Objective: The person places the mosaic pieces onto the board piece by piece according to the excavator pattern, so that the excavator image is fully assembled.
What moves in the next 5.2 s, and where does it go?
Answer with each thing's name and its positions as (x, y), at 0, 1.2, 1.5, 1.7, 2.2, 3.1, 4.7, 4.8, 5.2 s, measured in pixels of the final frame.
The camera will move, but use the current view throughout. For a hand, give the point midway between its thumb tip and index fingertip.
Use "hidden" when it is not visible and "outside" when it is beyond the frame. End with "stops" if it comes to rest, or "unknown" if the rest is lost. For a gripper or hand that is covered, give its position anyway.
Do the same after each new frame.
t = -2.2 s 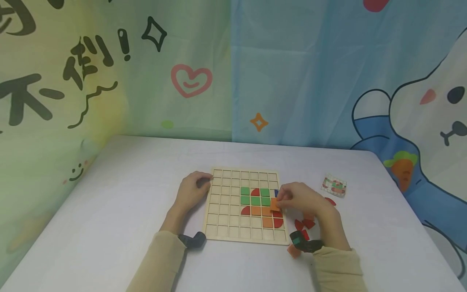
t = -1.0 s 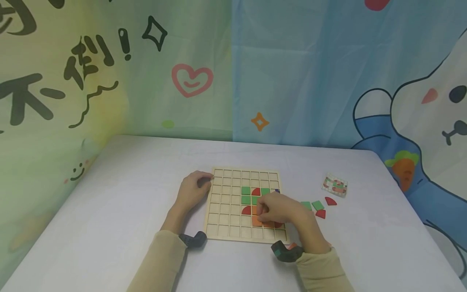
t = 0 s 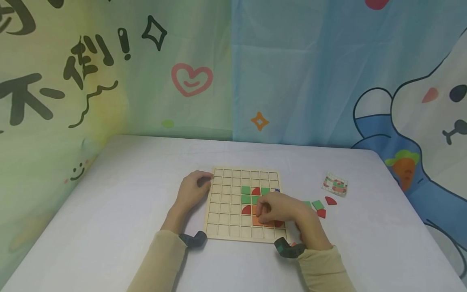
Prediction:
red quarter-circle tile: (331, 201) (330, 200) (331, 200) (331, 200) (327, 195) (285, 194) (252, 213) (251, 214) (248, 217)
right hand: (264, 217) (329, 198) (330, 200) (331, 200) (325, 193) (289, 191) (260, 210) (259, 211) (255, 214)

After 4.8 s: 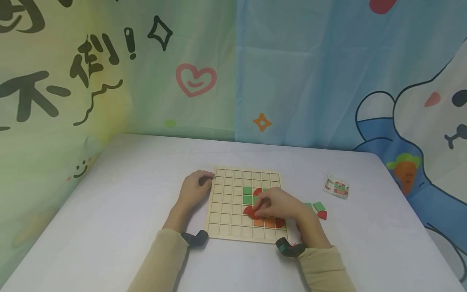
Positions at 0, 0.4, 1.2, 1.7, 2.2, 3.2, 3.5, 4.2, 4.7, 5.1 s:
red quarter-circle tile: (253, 214) (249, 217) stops
orange square tile: (311, 216) (311, 216) (311, 216) (311, 216) (311, 216) (311, 216) (311, 216) (311, 216) (311, 215) (298, 207)
green square tile: (309, 205) (309, 205) (309, 205) (309, 205) (309, 205) (309, 205) (309, 205) (309, 205) (309, 205) (300, 198)
right hand: (260, 212) (257, 214) (257, 216) (253, 219) (254, 218) (255, 219) (256, 219) (291, 197) (311, 208) (299, 199)

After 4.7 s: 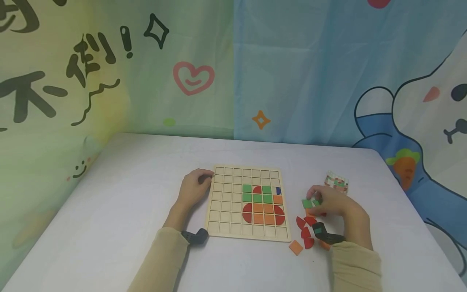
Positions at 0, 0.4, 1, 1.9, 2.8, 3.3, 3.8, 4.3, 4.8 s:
orange square tile: (310, 212) (298, 205) (296, 201) (289, 182) (237, 187) stops
green square tile: (306, 204) (299, 196) (299, 195) hidden (299, 192) stops
right hand: (310, 205) (299, 196) (296, 198) (287, 183) (240, 185) (242, 183) (243, 184) (242, 187) (261, 178)

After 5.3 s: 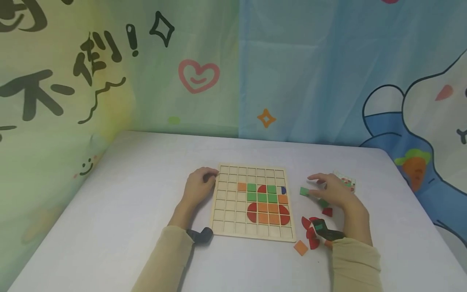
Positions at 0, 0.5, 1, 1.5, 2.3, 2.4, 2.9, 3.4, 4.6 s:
red quarter-circle tile: (328, 212) (328, 212) (332, 212) (333, 208) (331, 190) (324, 182) (266, 168) (252, 179) (252, 179)
right hand: (310, 185) (323, 195) (334, 202) (336, 207) (334, 189) (328, 181) (275, 167) (260, 176) (260, 177)

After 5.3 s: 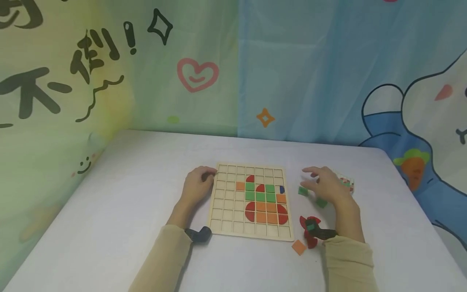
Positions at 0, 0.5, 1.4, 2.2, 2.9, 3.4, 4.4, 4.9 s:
orange square tile: (329, 243) (329, 243) (328, 243) (330, 222) (335, 212) (334, 208) (261, 177) (261, 178)
right hand: (305, 176) (318, 194) (330, 212) (332, 209) (335, 210) (333, 208) (266, 175) (265, 175)

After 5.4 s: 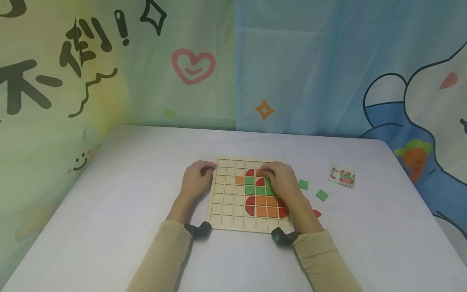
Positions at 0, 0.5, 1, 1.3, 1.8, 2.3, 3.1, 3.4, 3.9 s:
right hand: (265, 170) (266, 169) (268, 171) (271, 174) (309, 177) (324, 194) (318, 202) (310, 211) (308, 206)

